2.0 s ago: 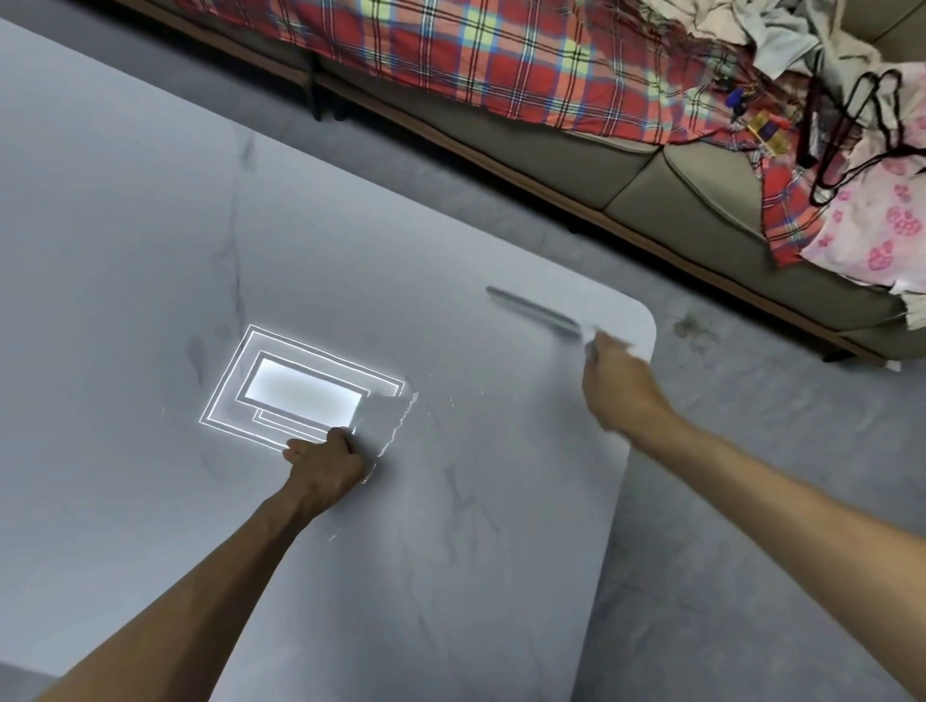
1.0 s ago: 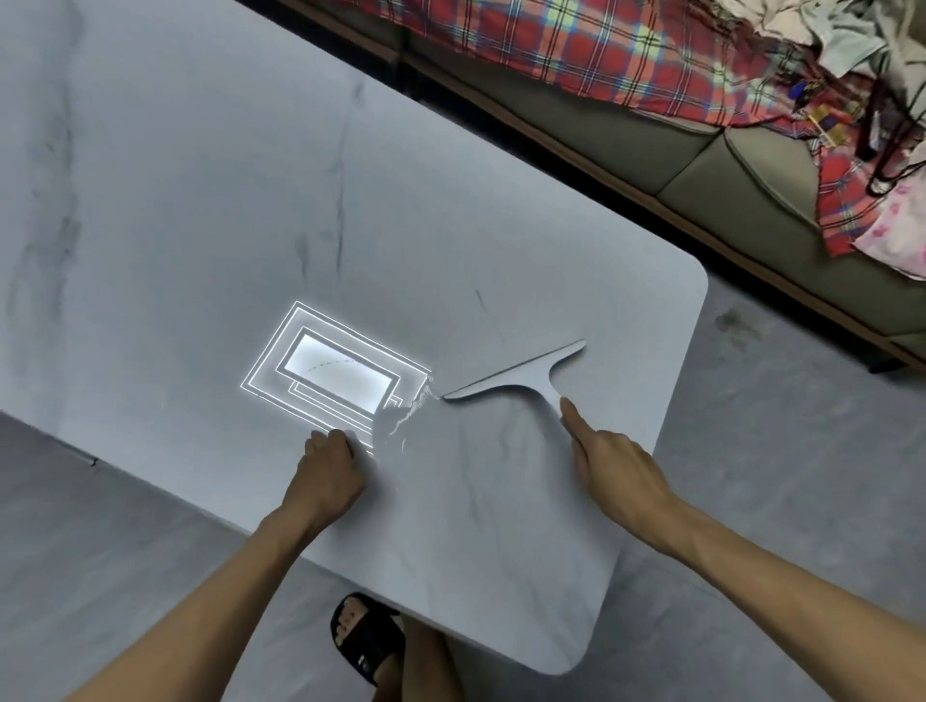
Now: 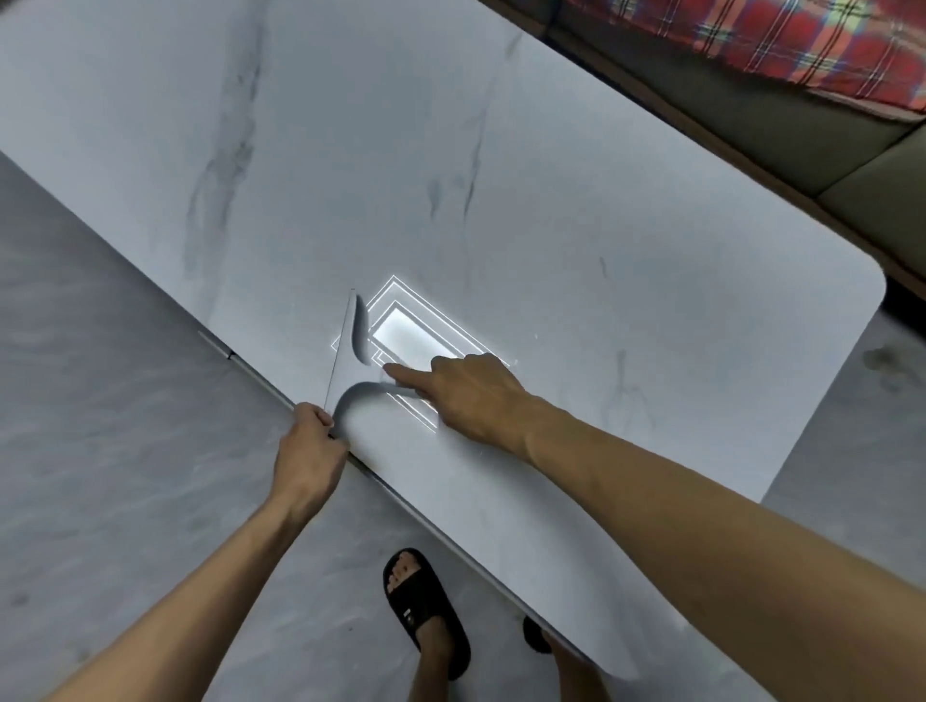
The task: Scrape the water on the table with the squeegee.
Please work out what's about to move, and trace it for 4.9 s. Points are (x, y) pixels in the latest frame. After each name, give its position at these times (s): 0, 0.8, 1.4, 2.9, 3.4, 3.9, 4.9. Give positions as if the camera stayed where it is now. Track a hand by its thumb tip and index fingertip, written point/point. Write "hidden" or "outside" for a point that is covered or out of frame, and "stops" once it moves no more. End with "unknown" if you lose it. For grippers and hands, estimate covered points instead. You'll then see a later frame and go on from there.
white squeegee: (356, 373) (449, 378) (257, 328) (480, 487) (438, 506) (370, 456) (603, 533)
left hand: (331, 438)/(327, 425) (338, 408)/(341, 397) (237, 404)/(235, 389) (382, 484)/(387, 473) (380, 466)/(382, 459) (342, 450)/(340, 451) (455, 494)/(458, 484)
right hand: (435, 378)/(391, 358) (550, 431)/(507, 391) (331, 338)/(296, 317) (598, 548)/(548, 495) (538, 559)/(491, 514) (451, 471)/(402, 440) (689, 611)/(653, 550)

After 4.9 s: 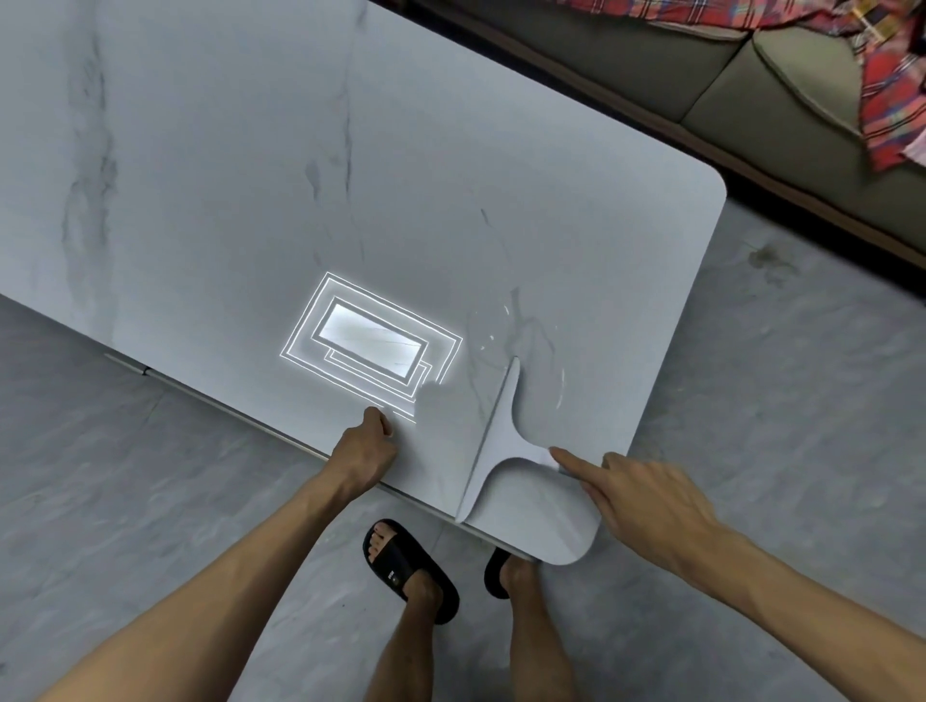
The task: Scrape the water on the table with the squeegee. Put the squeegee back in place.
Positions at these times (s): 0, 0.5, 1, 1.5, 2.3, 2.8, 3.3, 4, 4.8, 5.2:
white squeegee: (506, 443) (472, 328) (584, 325) (626, 288) (608, 263) (659, 241) (641, 320) outside hidden outside
left hand: (379, 444)/(382, 435) (383, 436)/(385, 424) (471, 432)/(470, 423) (498, 427)/(499, 421) (501, 424)/(498, 417) (500, 427)/(501, 420) (490, 469)/(486, 457) outside unknown
right hand: (582, 486)/(547, 446) (536, 352)/(512, 325) (653, 342)/(615, 302) (676, 319)/(644, 284) (660, 278)/(628, 257) (689, 292)/(674, 261) (658, 347)/(660, 354) outside unknown

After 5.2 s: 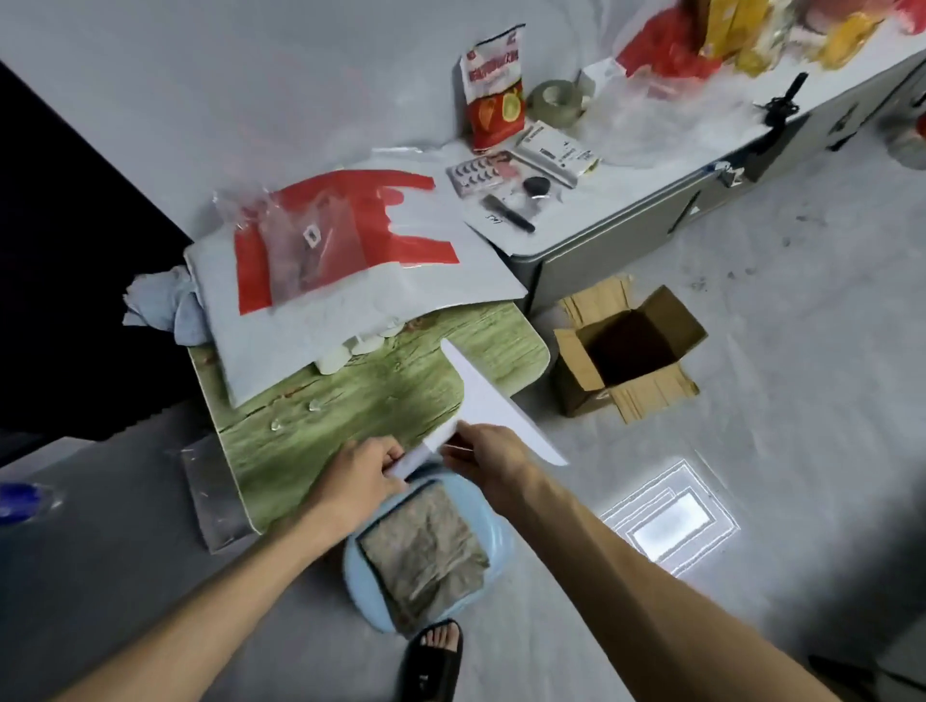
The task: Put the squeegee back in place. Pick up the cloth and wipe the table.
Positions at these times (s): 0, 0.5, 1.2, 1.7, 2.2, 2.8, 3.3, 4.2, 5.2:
white squeegee: (477, 408) (420, 379) (417, 380) (417, 380) (417, 380) hidden hidden hidden hidden
gray-brown cloth: (422, 554) (422, 554) (422, 552) (515, 516) outside outside outside outside outside
left hand: (401, 479)/(396, 462) (366, 428)/(367, 417) (394, 541)/(389, 510) (501, 527)/(490, 516) outside outside outside outside outside
right hand: (453, 421)/(446, 429) (400, 403)/(397, 395) (433, 531)/(441, 524) (544, 550)/(546, 541) outside outside outside outside outside

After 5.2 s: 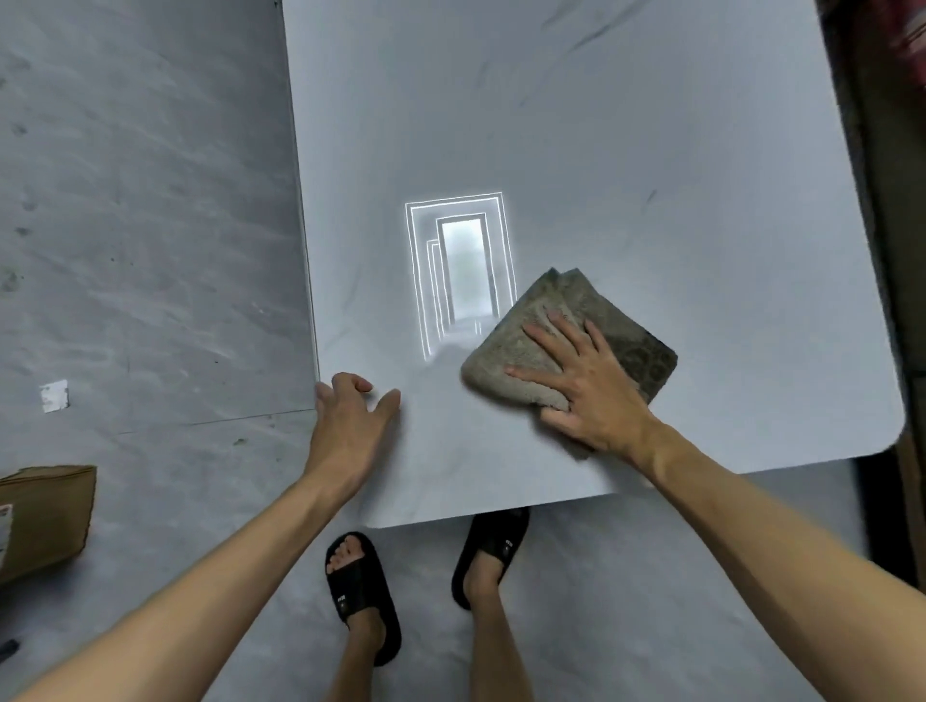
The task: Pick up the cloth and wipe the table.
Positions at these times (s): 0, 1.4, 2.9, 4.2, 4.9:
gray-brown cloth: (570, 352) (506, 449) (509, 260) (712, 376) (324, 533)
left hand: (395, 386)/(369, 386) (417, 445)/(397, 440) (451, 438)/(446, 426) (400, 473)/(395, 463) (271, 635)/(273, 590)
right hand: (549, 404)/(520, 364) (507, 515)/(467, 471) (466, 308)/(456, 262) (683, 426)/(692, 382) (299, 568)/(281, 530)

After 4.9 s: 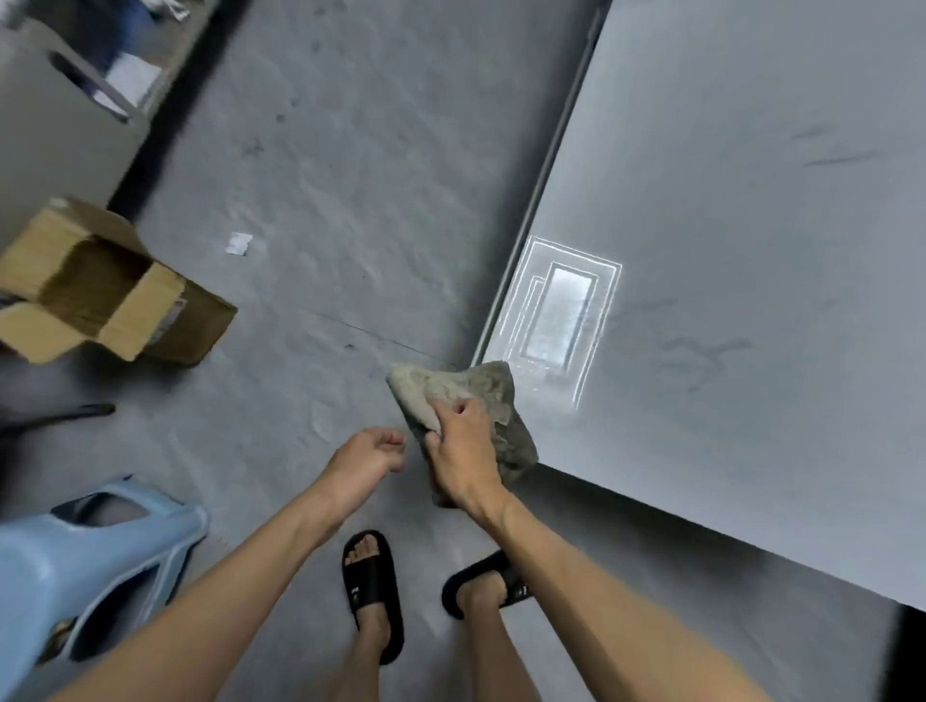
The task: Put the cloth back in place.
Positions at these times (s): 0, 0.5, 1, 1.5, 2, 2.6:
gray-brown cloth: (466, 417) (172, 484) outside outside outside outside
left hand: (402, 466)/(406, 440) (160, 536)/(138, 495) outside outside outside outside
right hand: (433, 433)/(428, 402) (153, 495)/(170, 490) outside outside outside outside

